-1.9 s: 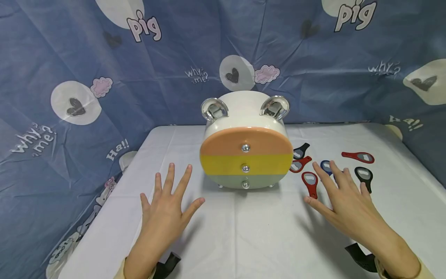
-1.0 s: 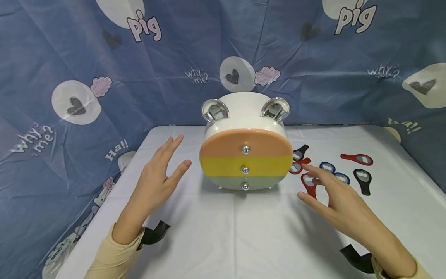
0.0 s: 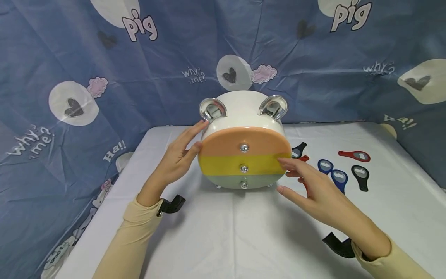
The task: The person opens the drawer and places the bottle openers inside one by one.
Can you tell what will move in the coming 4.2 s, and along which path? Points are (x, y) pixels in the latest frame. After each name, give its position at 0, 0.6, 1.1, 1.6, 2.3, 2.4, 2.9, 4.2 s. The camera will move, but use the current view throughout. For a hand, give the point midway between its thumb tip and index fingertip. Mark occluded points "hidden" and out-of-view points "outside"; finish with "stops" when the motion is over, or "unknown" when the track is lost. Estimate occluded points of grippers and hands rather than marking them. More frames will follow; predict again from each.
orange drawer with silver knob: (245, 143) (245, 143) (245, 143) (245, 143) (245, 143) (245, 143) (243, 142) (243, 153)
right hand: (272, 174) (256, 168) (248, 161) (243, 154) (238, 152) (237, 151) (236, 151) (237, 162)

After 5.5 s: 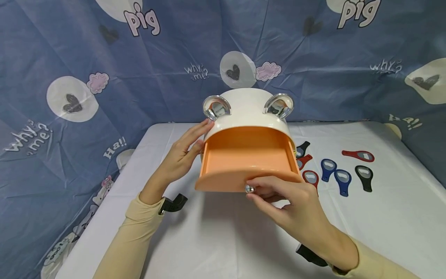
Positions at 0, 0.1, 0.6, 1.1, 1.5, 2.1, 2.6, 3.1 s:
right hand: (244, 193) (243, 195) (244, 198) (246, 198) (253, 198) (283, 184) (306, 150) (331, 131)

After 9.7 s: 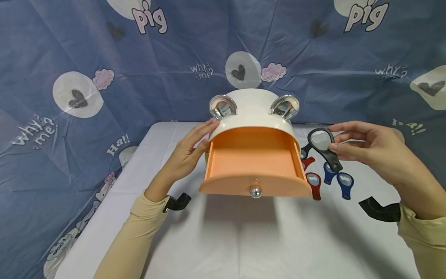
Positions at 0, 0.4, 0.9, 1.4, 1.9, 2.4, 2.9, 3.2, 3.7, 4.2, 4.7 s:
black bottle opener: (324, 146) (311, 147) (294, 147) (276, 155) (272, 158) (270, 158) (265, 162) stops
right hand: (324, 139) (312, 139) (293, 139) (273, 149) (266, 153) (265, 154) (267, 152) (272, 151) (283, 146) (300, 139) (315, 135)

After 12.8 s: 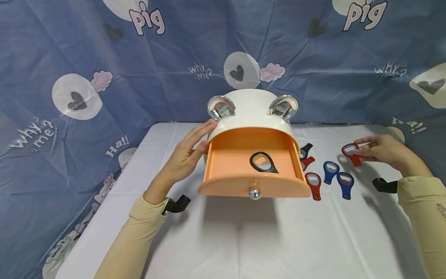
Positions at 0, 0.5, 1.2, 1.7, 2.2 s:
red bottle opener: (352, 153) (347, 142) (337, 129) (331, 123) (326, 121)
right hand: (351, 149) (346, 136) (334, 123) (327, 116) (323, 114)

